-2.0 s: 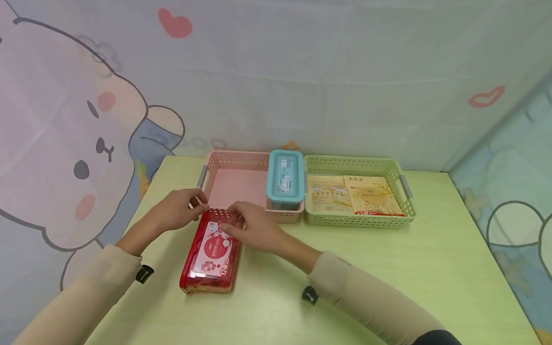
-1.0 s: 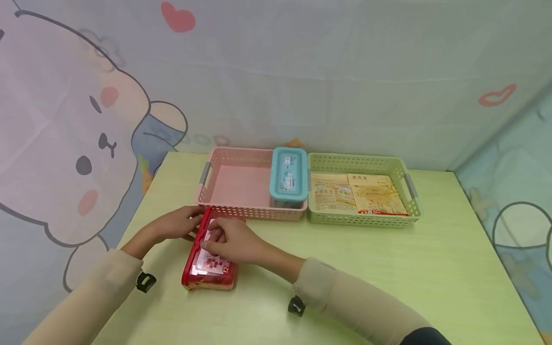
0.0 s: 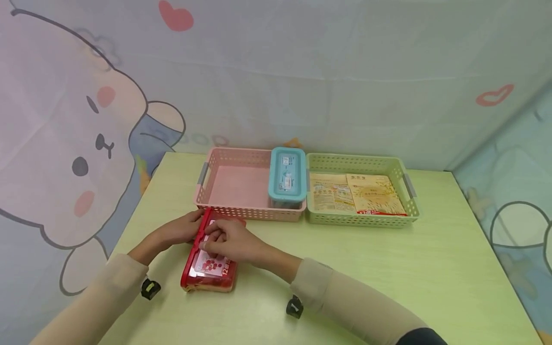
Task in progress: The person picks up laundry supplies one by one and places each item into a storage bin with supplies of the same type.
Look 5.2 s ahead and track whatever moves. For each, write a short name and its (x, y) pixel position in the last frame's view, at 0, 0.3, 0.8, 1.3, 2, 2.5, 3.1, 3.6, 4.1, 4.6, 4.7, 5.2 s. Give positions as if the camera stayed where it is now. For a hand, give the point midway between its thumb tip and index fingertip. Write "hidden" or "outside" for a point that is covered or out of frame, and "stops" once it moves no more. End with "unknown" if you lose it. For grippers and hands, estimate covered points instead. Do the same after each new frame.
clear laundry pod box with red lid: (212, 251) (216, 252) (222, 253) (225, 252) (226, 253) (225, 248) (224, 236) (225, 228) (227, 215) (228, 201) (229, 197) (233, 181)
left hand: (216, 211) (218, 210) (222, 210) (220, 222) (219, 233) (219, 226) (219, 217) (220, 207) (220, 194) (222, 177) (222, 175) (223, 166)
right hand: (207, 238) (209, 238) (220, 232) (228, 232) (235, 232) (236, 227) (238, 216) (241, 209) (247, 198) (252, 186) (253, 183) (257, 169)

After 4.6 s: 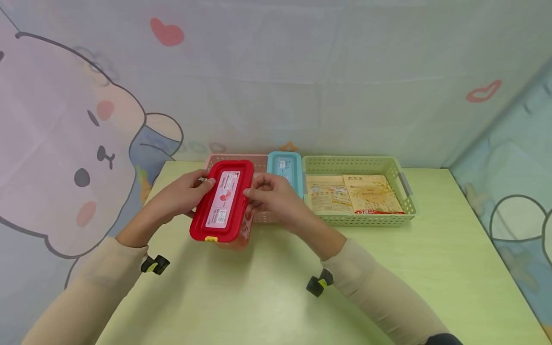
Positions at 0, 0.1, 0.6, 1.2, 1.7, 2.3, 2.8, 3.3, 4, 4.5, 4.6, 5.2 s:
clear laundry pod box with red lid: (224, 205) (225, 201) (229, 185) (231, 171) (233, 164) (236, 163) (237, 166) (239, 170) (242, 176) stops
left hand: (219, 182) (219, 180) (220, 171) (219, 157) (221, 150) (222, 148) (224, 152) (227, 156) (230, 162) (232, 165) stops
right hand: (248, 189) (249, 186) (252, 173) (254, 163) (255, 157) (255, 154) (256, 156) (252, 163) (250, 168) (244, 176) (243, 177) (244, 182)

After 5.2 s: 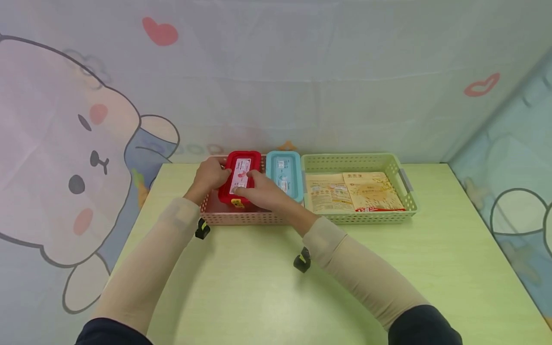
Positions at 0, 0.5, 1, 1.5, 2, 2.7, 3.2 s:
left hand: (231, 169) (231, 169) (231, 168) (232, 168) (235, 168) (253, 148) (260, 154)
right hand: (242, 183) (242, 182) (243, 181) (244, 179) (249, 174) (262, 170) (271, 167)

